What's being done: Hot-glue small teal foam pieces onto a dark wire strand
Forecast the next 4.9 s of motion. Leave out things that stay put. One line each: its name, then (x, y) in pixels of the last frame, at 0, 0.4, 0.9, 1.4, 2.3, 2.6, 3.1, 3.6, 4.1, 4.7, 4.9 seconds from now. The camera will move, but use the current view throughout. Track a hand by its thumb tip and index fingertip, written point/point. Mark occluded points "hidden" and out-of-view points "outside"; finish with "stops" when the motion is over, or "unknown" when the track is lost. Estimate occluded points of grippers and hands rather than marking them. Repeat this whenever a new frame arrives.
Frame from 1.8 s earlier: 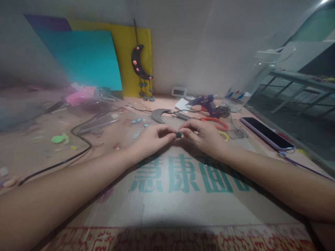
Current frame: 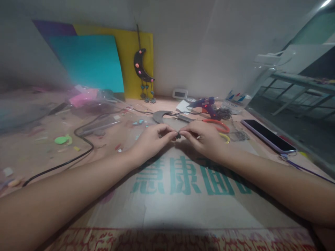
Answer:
left hand: (176, 133)/(176, 138) (177, 134)/(177, 133) (176, 131)/(176, 135) (175, 130)/(176, 135) (176, 131)/(178, 133) (178, 132)/(177, 135) (176, 132)/(174, 136) (178, 132)/(176, 134) (176, 131)/(175, 136) (170, 125)/(171, 129) (175, 131)/(175, 133)
right hand: (181, 133)/(180, 135) (182, 133)/(178, 135) (182, 132)/(178, 127) (182, 133)/(181, 132) (179, 131)/(181, 132) stops

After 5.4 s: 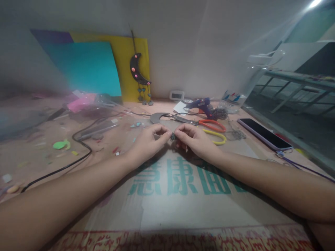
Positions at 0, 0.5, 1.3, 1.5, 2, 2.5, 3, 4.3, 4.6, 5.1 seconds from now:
teal foam piece on dark wire strand: (173, 137) (173, 137) (175, 132) (175, 133) (173, 131) (174, 132) (171, 128) (173, 131) stops
left hand: (171, 132)/(170, 139) (172, 133)/(171, 139) (170, 129)/(171, 132) (172, 132)/(171, 135) (170, 130)/(169, 134) (172, 132)/(170, 137) (168, 128)/(167, 134) (171, 128)/(171, 135) stops
right hand: (174, 132)/(177, 137) (172, 136)/(175, 138) (177, 126)/(178, 135) (177, 127)/(178, 137) (176, 129)/(178, 134) (177, 127)/(179, 133) (175, 128)/(173, 129) (176, 128)/(178, 133) (176, 128)/(177, 134) (175, 130)/(177, 135)

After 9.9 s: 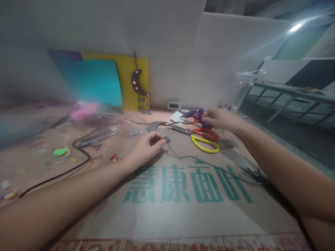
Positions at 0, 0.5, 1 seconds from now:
blue hot glue gun: (196, 115) (196, 115) (211, 103)
right hand: (204, 120)/(207, 121) (196, 124)/(198, 119) (202, 108)/(201, 113)

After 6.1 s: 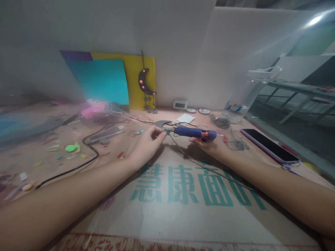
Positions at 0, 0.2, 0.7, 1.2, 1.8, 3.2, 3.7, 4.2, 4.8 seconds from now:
teal foam piece on dark wire strand: (167, 131) (168, 131) (168, 131) (170, 135) (171, 136) (173, 138) (173, 138) (177, 145) (178, 146)
blue hot glue gun: (196, 133) (196, 133) (211, 122) (215, 109) hidden (199, 124) (199, 124) (200, 114) (197, 112)
left hand: (165, 132)/(164, 136) (165, 132)/(164, 135) (166, 132)/(163, 136) (169, 136)/(166, 139) (170, 137)/(167, 140) (171, 138)/(168, 141) (171, 139)/(169, 141) (175, 147)/(173, 148) (175, 147)/(173, 149)
right hand: (189, 134)/(193, 134) (187, 137)/(192, 134) (201, 124)/(200, 133) (209, 114)/(210, 114) unknown

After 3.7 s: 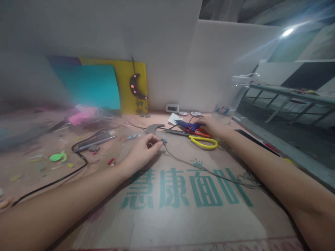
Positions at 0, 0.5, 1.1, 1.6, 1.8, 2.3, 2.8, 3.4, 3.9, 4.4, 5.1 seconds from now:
teal foam piece on dark wire strand: (164, 142) (169, 149) (170, 150) (169, 149) (169, 148) (165, 141) (166, 143) (165, 142) (163, 139) (165, 141) (167, 143)
blue hot glue gun: (190, 127) (191, 117) (188, 115) stops
left hand: (163, 142)/(160, 145) (166, 150)/(164, 152) (167, 151)/(165, 153) (166, 150)/(164, 152) (166, 149)/(164, 151) (163, 141)/(161, 144) (164, 144)/(162, 148) (163, 142)/(161, 145) (161, 140)/(160, 143) (163, 142)/(161, 145) (165, 145)/(163, 147)
right hand: (201, 127)/(194, 126) (199, 125)/(195, 121) (197, 124)/(193, 119) (194, 125)/(193, 119) (197, 117)/(201, 116) (166, 144)/(165, 131) (172, 142)/(172, 144) (169, 146)/(168, 134) (170, 145)/(168, 130) (171, 144)/(173, 144) (170, 144)/(169, 146)

